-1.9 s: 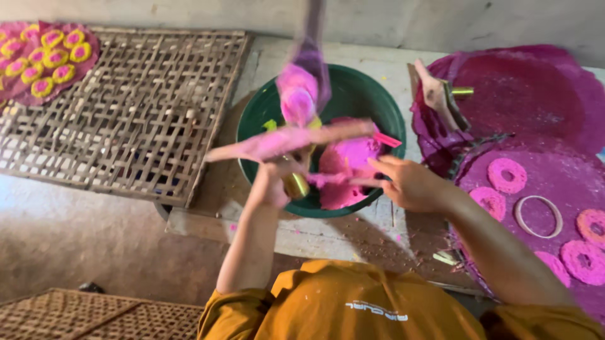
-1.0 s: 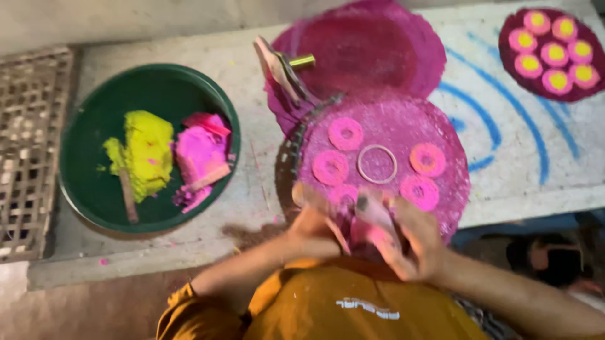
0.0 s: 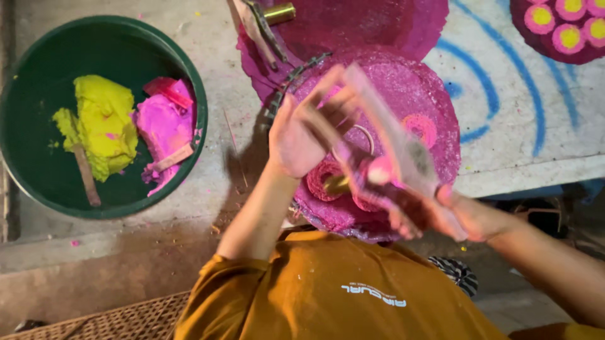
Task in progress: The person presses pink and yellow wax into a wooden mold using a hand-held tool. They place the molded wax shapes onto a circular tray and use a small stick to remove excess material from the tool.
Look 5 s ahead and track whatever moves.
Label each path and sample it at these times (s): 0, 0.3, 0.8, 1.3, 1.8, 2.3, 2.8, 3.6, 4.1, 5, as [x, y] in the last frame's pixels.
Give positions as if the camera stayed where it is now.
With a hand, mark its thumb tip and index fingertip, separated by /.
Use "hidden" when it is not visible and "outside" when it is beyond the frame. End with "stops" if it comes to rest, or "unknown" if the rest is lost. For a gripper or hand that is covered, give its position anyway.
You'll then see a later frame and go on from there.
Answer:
wooden press with brass barrel and white plunger: [383, 170] [390, 168] [382, 133] [373, 134] [364, 119] [440, 135] [489, 161] [494, 176] [503, 185] [408, 102]
thin white ring mold: [357, 143] [357, 143] [357, 143] [357, 143] [357, 143] [357, 143] [352, 142] [358, 136] [372, 105] [378, 117]
left hand: [286, 94]/[340, 74] [318, 126]/[338, 92] [293, 66]/[315, 61] [292, 75]/[310, 69] [290, 42]/[309, 39] [366, 90]/[374, 74] [352, 170]/[342, 113] [359, 163]/[350, 109] [369, 129]/[369, 124] [330, 30]/[349, 36]
right hand: [450, 192]/[391, 195] [464, 181]/[408, 199] [433, 137]/[409, 148] [415, 145]/[410, 185] [402, 142]/[398, 169] [492, 158]/[441, 155] [526, 212]/[451, 190] [524, 228]/[470, 206] [528, 237]/[468, 204] [445, 115]/[445, 162]

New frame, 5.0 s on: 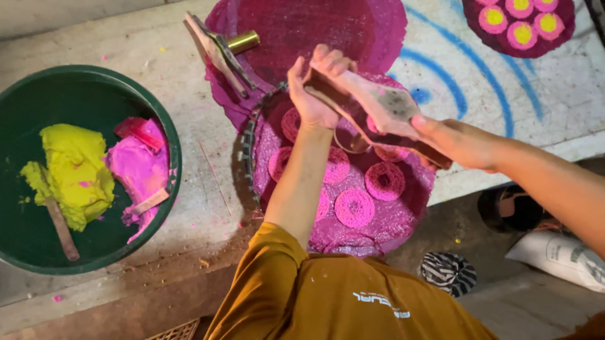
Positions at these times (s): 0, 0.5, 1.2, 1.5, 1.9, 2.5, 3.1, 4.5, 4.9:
wooden press with brass barrel and white plunger: [383, 113] [382, 108] [376, 110] [384, 93] [394, 89] [402, 84] [421, 39] [146, 274] [175, 272]
left hand: [297, 57]/[317, 61] [309, 67]/[321, 65] [306, 66]/[320, 65] [306, 48]/[338, 47] [328, 63]/[355, 67] [346, 9]/[349, 33] [396, 102]/[397, 32] [145, 305]/[173, 289] [162, 312]/[172, 298]
right hand: [420, 121]/[427, 164] [411, 117]/[418, 149] [407, 116]/[420, 150] [414, 107]/[422, 133] [427, 107]/[422, 138] [428, 97]/[424, 104] [473, 90]/[456, 81] [219, 214]/[208, 222] outside

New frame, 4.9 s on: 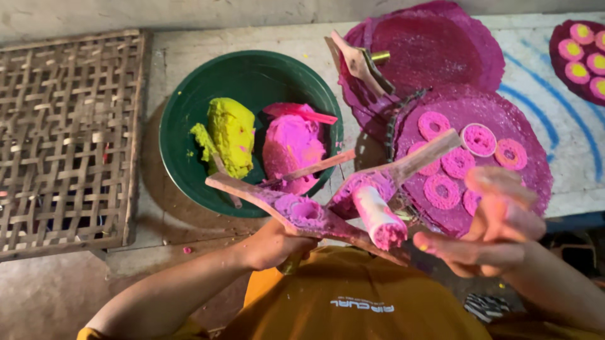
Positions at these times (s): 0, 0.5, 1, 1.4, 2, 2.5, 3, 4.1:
wooden press with brass barrel and white plunger: [326, 212] [325, 209] [309, 202] [271, 189] [311, 216] [304, 224] [295, 219] [292, 219]
left hand: [312, 244]/[318, 235] [312, 239]/[315, 234] [305, 234]/[305, 235] [276, 217]/[271, 203] [305, 207]/[293, 180] [302, 218]/[291, 192] [289, 210]/[281, 190] [283, 218]/[273, 205]
right hand: [405, 237]/[428, 231] [396, 223]/[433, 243] [401, 190]/[410, 192] [388, 162]/[376, 160] [345, 190]/[337, 182] [375, 175]/[371, 167] [456, 165]/[449, 166] [320, 257]/[322, 256]

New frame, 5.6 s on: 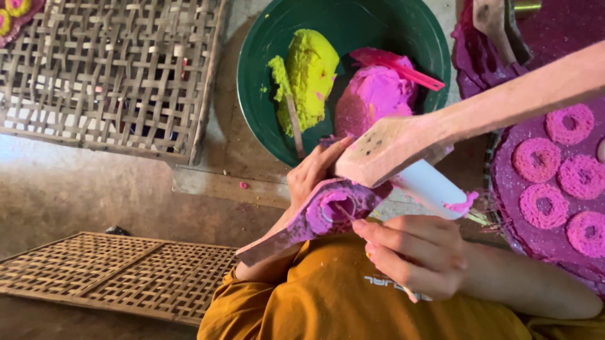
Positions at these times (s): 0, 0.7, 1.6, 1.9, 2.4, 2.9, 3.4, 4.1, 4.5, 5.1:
wooden press with brass barrel and white plunger: [357, 187] [367, 184] [364, 183] [366, 182] [365, 183] [367, 182] stops
left hand: [354, 174]/[341, 142] [362, 172]/[356, 151] [359, 169]/[351, 137] [363, 171]/[355, 142] [362, 172]/[355, 143] [362, 170]/[360, 158] [363, 169]/[358, 159] [365, 168]/[360, 153] [365, 169]/[358, 148] [366, 175]/[362, 159]
right hand: [377, 259]/[381, 248] [370, 278]/[372, 244] [371, 247]/[370, 246] [374, 274]/[372, 239] [366, 238]/[370, 249] [371, 235]/[371, 245] [372, 240]/[371, 243] [367, 242]/[372, 246] [372, 239]/[371, 242] [375, 244]/[376, 248]

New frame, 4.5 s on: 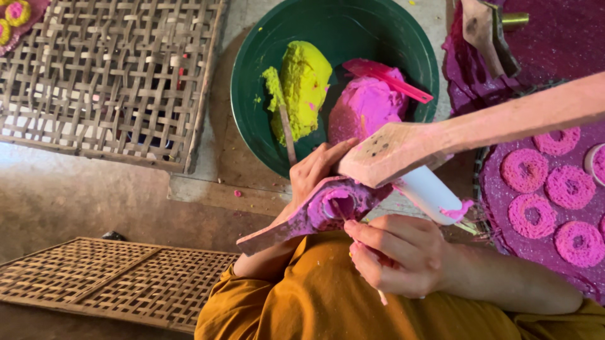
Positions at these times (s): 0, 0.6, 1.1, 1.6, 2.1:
right hand: [361, 245]/[359, 249] [364, 251]/[364, 255] [362, 259]/[363, 247] [361, 263]/[363, 248] [363, 266]/[361, 245]

